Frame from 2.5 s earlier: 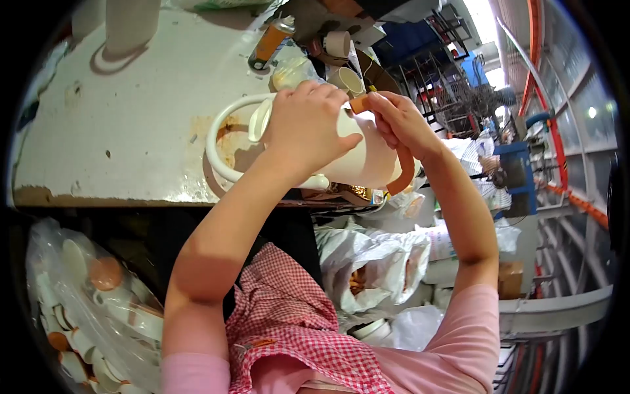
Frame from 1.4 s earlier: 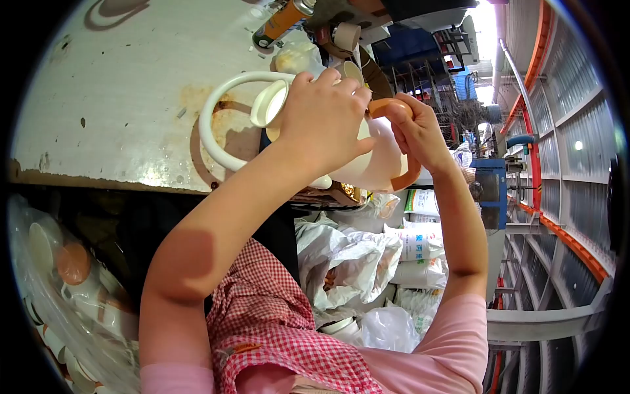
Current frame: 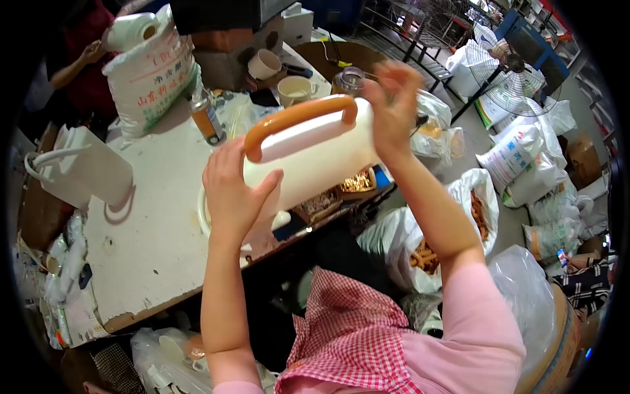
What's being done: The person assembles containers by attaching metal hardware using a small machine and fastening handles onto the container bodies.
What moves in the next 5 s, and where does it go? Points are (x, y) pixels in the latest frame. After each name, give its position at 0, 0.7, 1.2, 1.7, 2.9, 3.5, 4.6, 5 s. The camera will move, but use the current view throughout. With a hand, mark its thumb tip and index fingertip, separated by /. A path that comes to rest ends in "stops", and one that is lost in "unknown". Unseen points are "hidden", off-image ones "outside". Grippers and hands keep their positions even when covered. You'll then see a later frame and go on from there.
white thermos shell: (305, 158) (297, 153) (218, 278) (227, 277) (223, 273) (219, 271) (238, 181) (242, 193)
orange curved handle: (298, 113) (242, 86) (152, 258) (176, 267) (169, 266) (168, 267) (191, 147) (222, 133)
small brass rivet: hidden hidden (350, 171) (254, 157) (254, 158) (254, 158) hidden hidden
small silver washer: hidden hidden hidden hidden (298, 188) (252, 155) hidden hidden
left hand: (273, 168)/(249, 135) (230, 105)/(220, 113) (143, 285)/(141, 282) (171, 291)/(159, 286) (166, 293)/(155, 288) (163, 293)/(152, 289) (174, 168)/(163, 168) (222, 137)/(205, 140)
right hand: (357, 91)/(367, 81) (392, 158)/(389, 159) (353, 174)/(353, 175) (266, 151)/(262, 147) (302, 190)/(300, 187) (264, 156)/(259, 156) (284, 153)/(273, 156) (282, 154)/(273, 158)

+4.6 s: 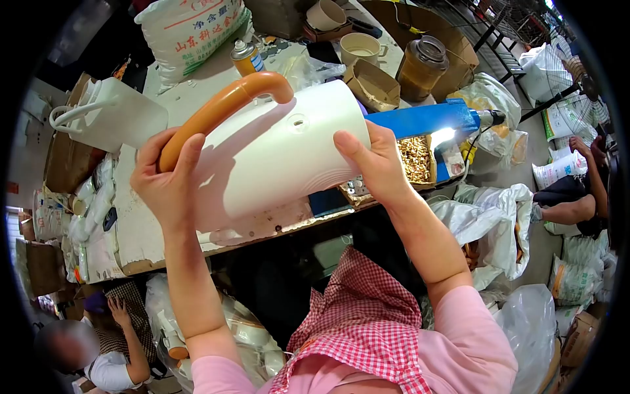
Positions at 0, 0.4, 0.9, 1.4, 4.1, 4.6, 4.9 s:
white thermos shell: (274, 158) (274, 170) (277, 169) (279, 167) (308, 359) (304, 328) (360, 305)
orange curved handle: (219, 108) (258, 92) (251, 107) (248, 108) (290, 344) (278, 340) (317, 331)
left hand: (194, 134)/(183, 132) (259, 100)/(237, 100) (288, 111)/(275, 114) (289, 117)/(272, 124) (315, 339)/(300, 311) (302, 338)/(281, 313) (325, 343)/(315, 319)
right hand: (338, 133)/(324, 131) (336, 132)/(323, 131) (338, 131)/(321, 129) (338, 133)/(322, 127) (475, 268)/(489, 256) (403, 271)/(408, 258) (433, 284)/(442, 243)

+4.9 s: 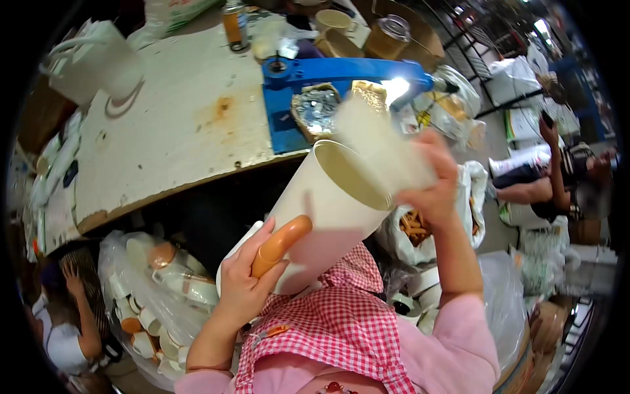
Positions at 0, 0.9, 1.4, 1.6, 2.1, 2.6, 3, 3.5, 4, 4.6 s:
white thermos shell: (320, 219) (281, 219) (216, 242) (75, 191) (50, 180) (50, 180) hidden hidden hidden hidden
orange curved handle: (276, 246) (293, 254) (159, 249) (80, 219) (57, 185) (57, 185) hidden hidden hidden hidden
white round base cap: (386, 146) (342, 161) (256, 156) (116, 177) hidden hidden hidden hidden hidden hidden
white thermos shell: hidden (136, 63) (136, 63) (136, 63) (136, 63) (112, 80) (231, 256) (283, 242) stops
left hand: (284, 265)/(274, 231) (299, 274)/(284, 242) (167, 276)/(150, 248) (72, 225)/(67, 212) (94, 127)/(85, 104) (100, 61)/(92, 60) (140, 293)/(133, 285) (197, 246)/(202, 239) (197, 239)/(201, 232) (198, 243)/(200, 238)
right hand: (394, 190)/(399, 152) (356, 169)/(361, 164) (423, 93)/(363, 77) (353, 129)/(328, 130) (297, 179)/(290, 175) (269, 174)/(261, 160) (315, 208)/(309, 189) (372, 101)/(372, 97) (368, 94)/(369, 90) (277, 45)/(279, 47)

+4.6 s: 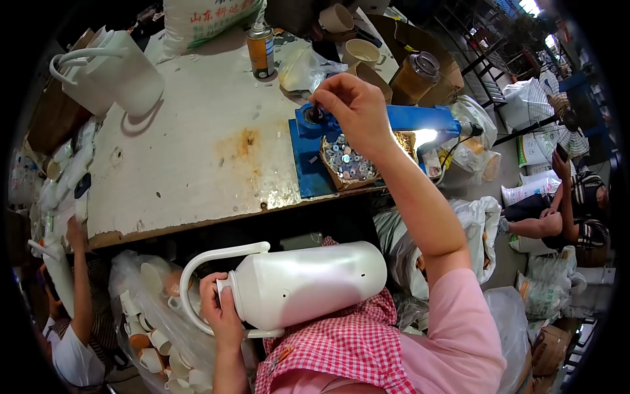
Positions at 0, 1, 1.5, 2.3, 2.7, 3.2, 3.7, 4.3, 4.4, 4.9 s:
white thermos shell: (305, 285) (304, 283) (307, 282) (308, 281) (307, 282) (306, 282) (222, 249) (339, 122) (349, 123) (352, 125)
small silver washer: hidden hidden (353, 147) (353, 149) (317, 96) (318, 96) (319, 98) hidden hidden hidden
left hand: (226, 288)/(228, 283) (226, 285)/(229, 279) (227, 285)/(229, 281) (227, 283)/(229, 278) (226, 281)/(228, 275) (226, 281)/(229, 274) (122, 291)/(130, 279) (224, 102)/(239, 107) (240, 102)/(255, 108) (250, 103)/(263, 108)
right hand: (318, 94)/(318, 94) (340, 149)/(341, 144) (355, 151)/(356, 146) (357, 153)/(357, 146) (330, 99)/(327, 94) (329, 102)/(327, 96) (302, 220)/(295, 199) (425, 120)/(422, 109) (432, 123)/(429, 111) (432, 122)/(429, 114)

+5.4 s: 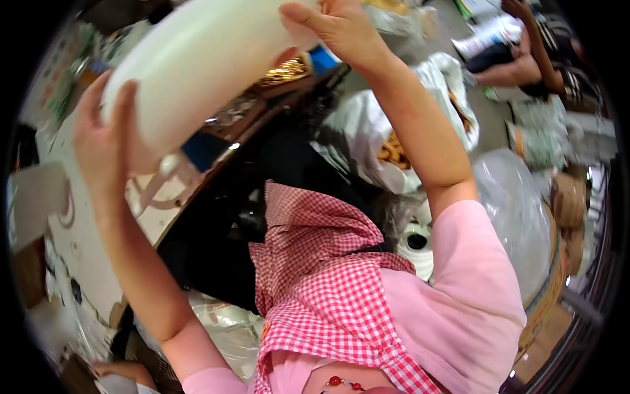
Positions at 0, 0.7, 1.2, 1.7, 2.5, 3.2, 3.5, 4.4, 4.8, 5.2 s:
white thermos shell: (202, 69) (184, 67) (197, 61) (205, 58) (160, 132) (155, 129) (145, 124) (158, 92) (195, 59) (122, 158)
orange curved handle: hidden hidden (430, 155) (413, 155) (141, 82) (101, 87) (97, 98) (127, 33) (129, 7) (33, 158)
left hand: (122, 90)/(103, 81) (104, 93)/(101, 84) (119, 82)/(108, 76) (128, 88)/(112, 75) (132, 116)/(105, 103) (129, 116)/(107, 107) (127, 116)/(106, 111) (128, 111)/(93, 100) (114, 31)/(101, 49) (31, 189)/(36, 190)
right hand: (304, 7)/(295, 11) (399, 154)/(394, 144) (428, 165)/(429, 152) (430, 152)/(425, 132) (85, 90)/(105, 83) (87, 110)/(98, 82) (83, 113)/(97, 84) outside outside (305, 55)/(303, 56)

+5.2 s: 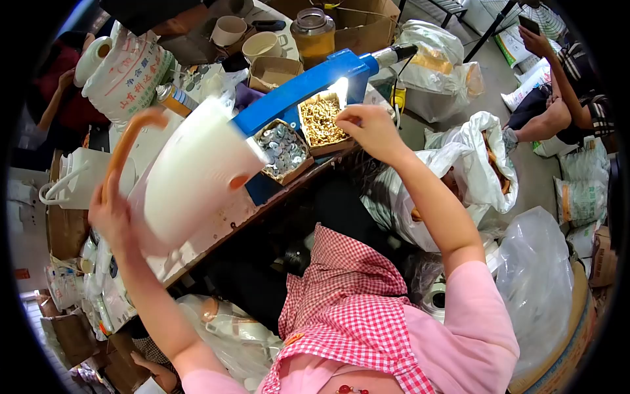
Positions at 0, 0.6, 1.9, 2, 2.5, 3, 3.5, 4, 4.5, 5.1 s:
white thermos shell: (195, 177) (191, 255) (185, 259) (186, 259) (191, 257) (204, 249) (200, 250) (199, 250) (196, 250) (173, 173)
orange curved handle: (120, 153) (148, 247) (152, 251) (151, 250) (155, 250) (153, 245) (153, 245) (154, 246) (151, 244) (132, 156)
small brass rivet: hidden (321, 116) (193, 145) (193, 147) (195, 140) (195, 140) (195, 140) (195, 140) (195, 140) hidden
small silver washer: hidden hidden hidden hidden hidden hidden (260, 149) (180, 142) (179, 146) hidden
left hand: (114, 173)/(117, 175) (148, 268)/(144, 268) (154, 269)/(147, 270) (154, 268)/(147, 269) (155, 269)/(148, 269) (149, 270)/(147, 269) (146, 270)/(145, 268) (150, 271)/(148, 270) (146, 270)/(144, 269) (126, 177)/(119, 179)
right hand: (341, 121)/(341, 121) (317, 122)/(317, 118) (192, 145)/(194, 140) (192, 145)/(191, 139) (271, 160)/(273, 158) (275, 149)/(271, 145) (268, 148)/(264, 145) (194, 135)/(187, 136) (194, 144)/(188, 144) (204, 124)/(202, 128)

